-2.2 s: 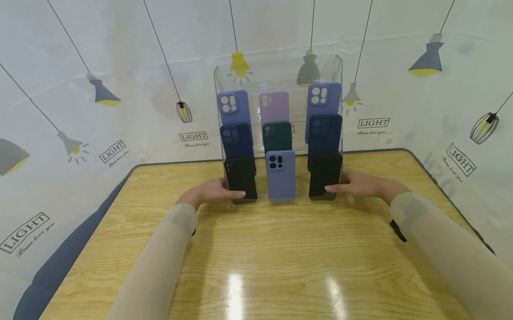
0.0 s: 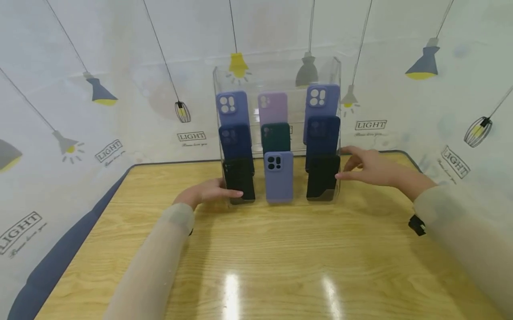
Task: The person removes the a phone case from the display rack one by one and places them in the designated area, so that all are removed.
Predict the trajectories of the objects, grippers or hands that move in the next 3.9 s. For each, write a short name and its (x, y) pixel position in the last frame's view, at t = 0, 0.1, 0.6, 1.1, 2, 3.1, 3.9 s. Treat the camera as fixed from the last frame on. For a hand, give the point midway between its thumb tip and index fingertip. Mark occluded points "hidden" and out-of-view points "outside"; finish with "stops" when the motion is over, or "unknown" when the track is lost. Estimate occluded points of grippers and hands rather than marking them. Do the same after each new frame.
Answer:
black phone case: (322, 178) (322, 178) (322, 179) (314, 182) (283, 178) (232, 236) (228, 239)
right hand: (333, 164) (335, 161) (329, 164) (318, 170) (290, 166) (242, 212) (239, 217)

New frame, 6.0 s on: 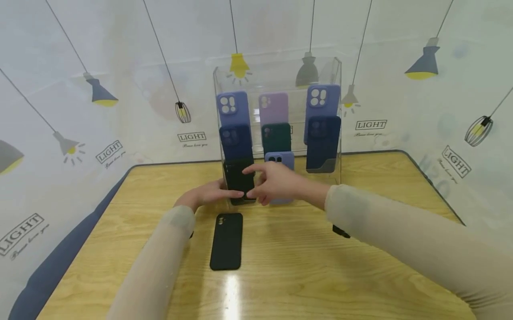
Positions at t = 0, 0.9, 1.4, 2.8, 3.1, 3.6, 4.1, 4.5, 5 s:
lavender-blue phone case: (280, 175) (280, 175) (279, 177) (277, 171) (275, 172) (267, 199) (264, 227) (263, 237) (261, 238)
right hand: (246, 183) (284, 154) (285, 163) (285, 159) (283, 159) (276, 181) (272, 206) (270, 215) (269, 216)

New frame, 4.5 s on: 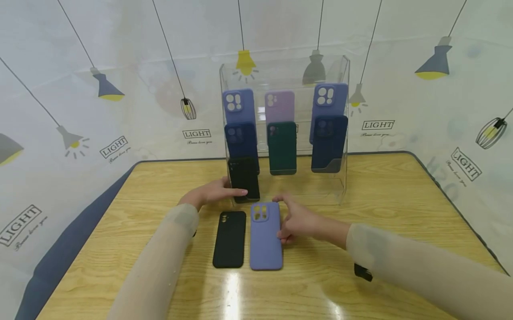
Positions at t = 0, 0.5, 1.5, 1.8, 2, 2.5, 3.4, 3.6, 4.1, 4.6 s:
right hand: (274, 214) (273, 215) (271, 216) (271, 217) (271, 218) (271, 220) (271, 222) (271, 218) (261, 181) (254, 163)

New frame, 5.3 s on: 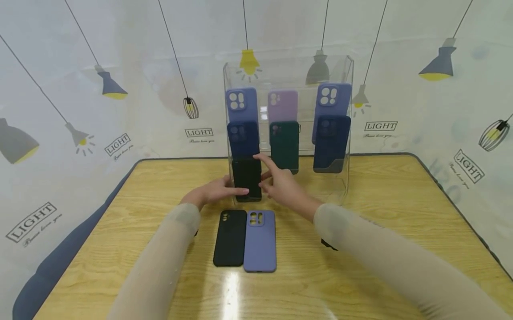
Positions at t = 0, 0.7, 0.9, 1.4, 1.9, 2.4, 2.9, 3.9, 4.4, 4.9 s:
black phone case: (247, 180) (246, 180) (246, 180) (246, 180) (249, 179) (265, 164) (282, 200) (293, 237) stops
right hand: (257, 169) (255, 171) (256, 170) (254, 173) (259, 170) (277, 155) (294, 184) (300, 217) stops

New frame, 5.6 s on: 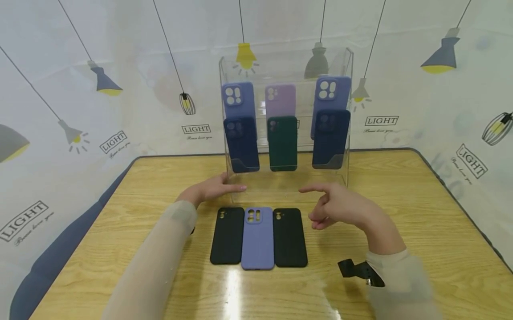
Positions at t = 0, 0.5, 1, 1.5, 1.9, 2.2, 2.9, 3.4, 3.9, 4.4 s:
navy blue phone case: (331, 140) (331, 140) (331, 140) (331, 140) (325, 142) (321, 143) (322, 135) (323, 128) (328, 152) (327, 186)
right hand: (302, 201) (319, 161) (331, 119) (334, 121) (327, 127) (323, 131) (328, 124) (332, 115) (337, 135) (335, 165)

